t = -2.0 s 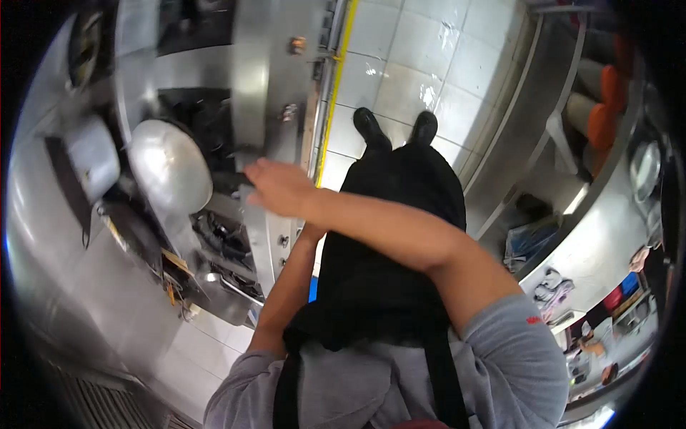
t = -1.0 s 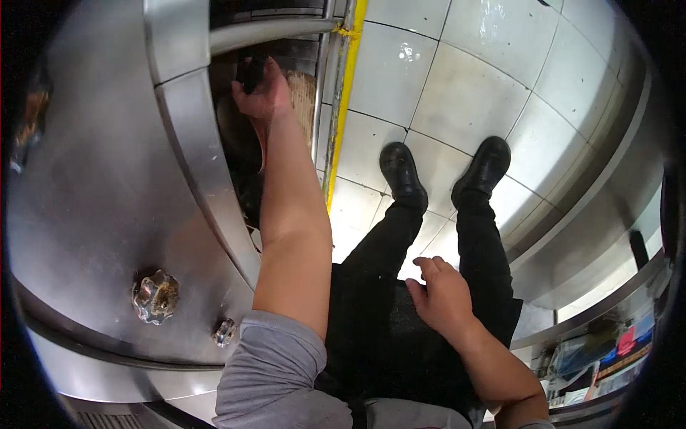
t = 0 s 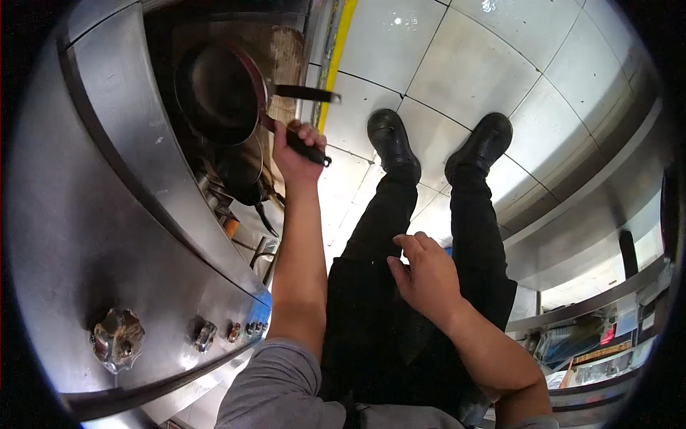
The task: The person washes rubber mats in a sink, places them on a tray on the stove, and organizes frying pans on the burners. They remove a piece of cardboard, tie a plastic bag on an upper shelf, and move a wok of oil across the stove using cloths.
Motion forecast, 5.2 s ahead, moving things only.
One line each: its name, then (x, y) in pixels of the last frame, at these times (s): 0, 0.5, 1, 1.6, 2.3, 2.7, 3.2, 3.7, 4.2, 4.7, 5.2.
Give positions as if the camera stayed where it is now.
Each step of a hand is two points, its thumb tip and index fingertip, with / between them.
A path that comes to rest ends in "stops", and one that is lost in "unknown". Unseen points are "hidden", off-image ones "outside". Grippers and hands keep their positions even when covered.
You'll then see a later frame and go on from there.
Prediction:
worn red frying pan: (219, 94) (230, 99) (601, 387) hidden hidden hidden hidden hidden hidden hidden hidden
black nonstick pan with olive outside: (244, 75) (264, 83) (578, 333) hidden hidden hidden hidden hidden hidden hidden hidden
left hand: (275, 123)/(293, 127) (277, 157)/(304, 168) (491, 410)/(481, 387) unknown
right hand: (396, 261)/(402, 241) (302, 124)/(314, 124) (524, 359)/(539, 353) unknown

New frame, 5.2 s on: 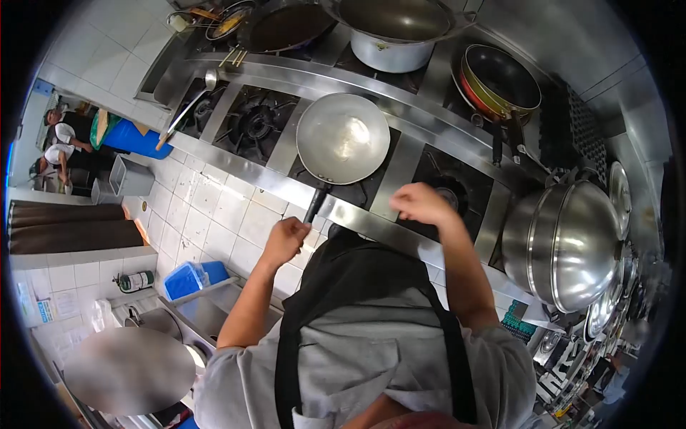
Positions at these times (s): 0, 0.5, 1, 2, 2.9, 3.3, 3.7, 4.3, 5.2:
silver frying pan: (343, 138) (340, 139) (517, 79) (503, 74) stops
stack of dark frying pans: hidden hidden hidden hidden (269, 151) (270, 156) (266, 167) (202, 210) (369, 169)
glass lid: hidden hidden hidden hidden (281, 161) (295, 157) (299, 182) (226, 215) (305, 176)
left hand: (310, 227)/(306, 235) (331, 255)/(330, 250) (286, 249)/(279, 252) (277, 303)/(281, 304) (247, 232)/(249, 235) (259, 177)/(263, 179) (264, 202)/(264, 200) (207, 260)/(206, 258) (284, 295)/(282, 287)
right hand: (391, 203)/(395, 204) (334, 204)/(342, 209) (530, 172)/(532, 189) (260, 260)/(266, 259) (279, 177)/(279, 180) (288, 153)/(296, 146) (289, 180)/(300, 179) (209, 206)/(213, 200) (413, 302)/(415, 297)

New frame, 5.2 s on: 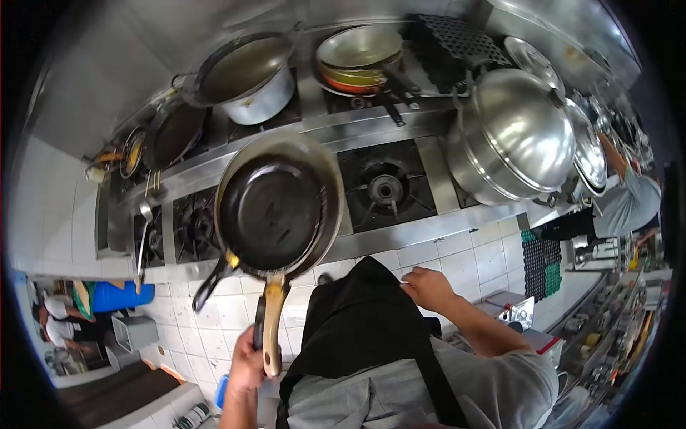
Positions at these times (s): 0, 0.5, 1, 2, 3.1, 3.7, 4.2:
stack of dark frying pans: (278, 206) (426, 26) (470, 21) (435, 48) hidden hidden hidden
glass lid: (258, 245) (284, 204) (284, 204) (284, 204) hidden hidden hidden
stained cardboard sheet: hidden hidden hidden hidden (253, 253) (260, 263) (263, 304)
left hand: (275, 344)/(270, 339) (388, 87)/(383, 91) (457, 36)/(454, 42) (309, 370)/(306, 373) (274, 319)/(277, 319) (228, 283)/(230, 281) (248, 330)/(251, 325)
right hand: (402, 286)/(402, 281) (442, 333)/(444, 331) (387, 391)/(397, 388) (391, 291)/(393, 288) (268, 272)/(263, 261) (283, 274)/(280, 268) (302, 277)/(311, 275)

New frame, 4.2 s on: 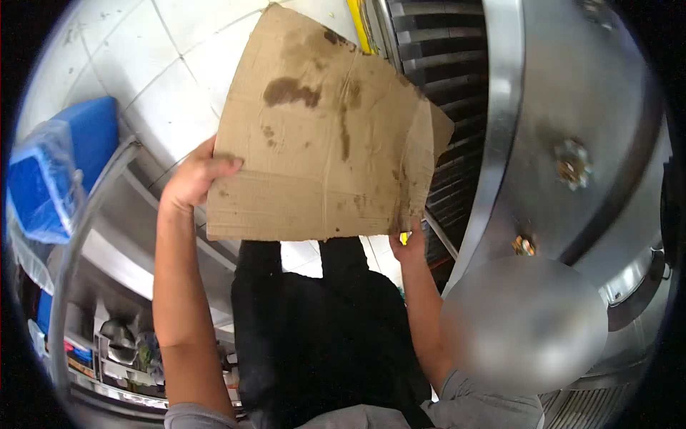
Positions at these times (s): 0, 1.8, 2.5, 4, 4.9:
stained cardboard sheet: (322, 134) hidden hidden hidden outside

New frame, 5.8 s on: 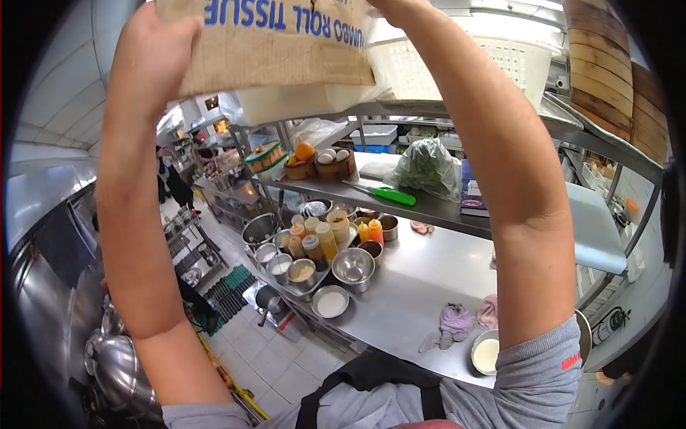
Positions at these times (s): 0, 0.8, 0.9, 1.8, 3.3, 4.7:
stained cardboard sheet: (279, 43) (326, 36) (335, 31) (324, 41) stops
large clear plastic bag: (384, 64) (371, 49) (367, 46) (357, 47) (407, 9) (298, 139)
stacked translucent plastic bins: (300, 102) (300, 102) (300, 102) (300, 102) (259, 85) (221, 75)
left hand: (192, 18)/(182, 8) (275, 11)/(261, 3) (316, 8)/(300, 7) (323, 81)/(319, 54) (253, 106)/(260, 105) (311, 129)/(323, 131)
right hand: outside outside outside (296, 23)/outside (292, 98)/(295, 103) (318, 72)/(344, 71)

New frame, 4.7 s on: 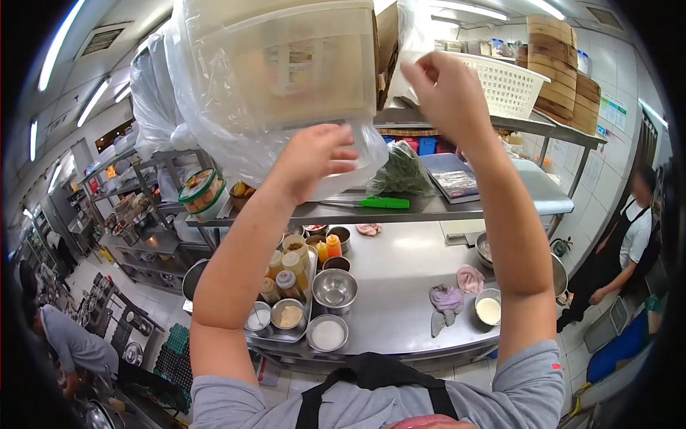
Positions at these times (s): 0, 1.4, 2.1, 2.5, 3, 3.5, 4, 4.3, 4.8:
large clear plastic bag: (289, 156) (296, 155) (245, 118) (272, 154) (285, 166) (277, 177) (276, 173) (282, 179) (247, 202)
stacked translucent plastic bins: (289, 62) (289, 62) (289, 62) (289, 62) (269, 59) (274, 54) (276, 42) (265, 47) (265, 47)
left hand: (352, 137)/(346, 140) (261, 99)/(253, 103) (43, 155)/(46, 148) (177, 159)/(167, 140) (310, 64)/outside (324, 54)/outside (287, 36)/outside outside (161, 25)/(176, 16)
right hand: (406, 69)/(418, 74) outside unknown

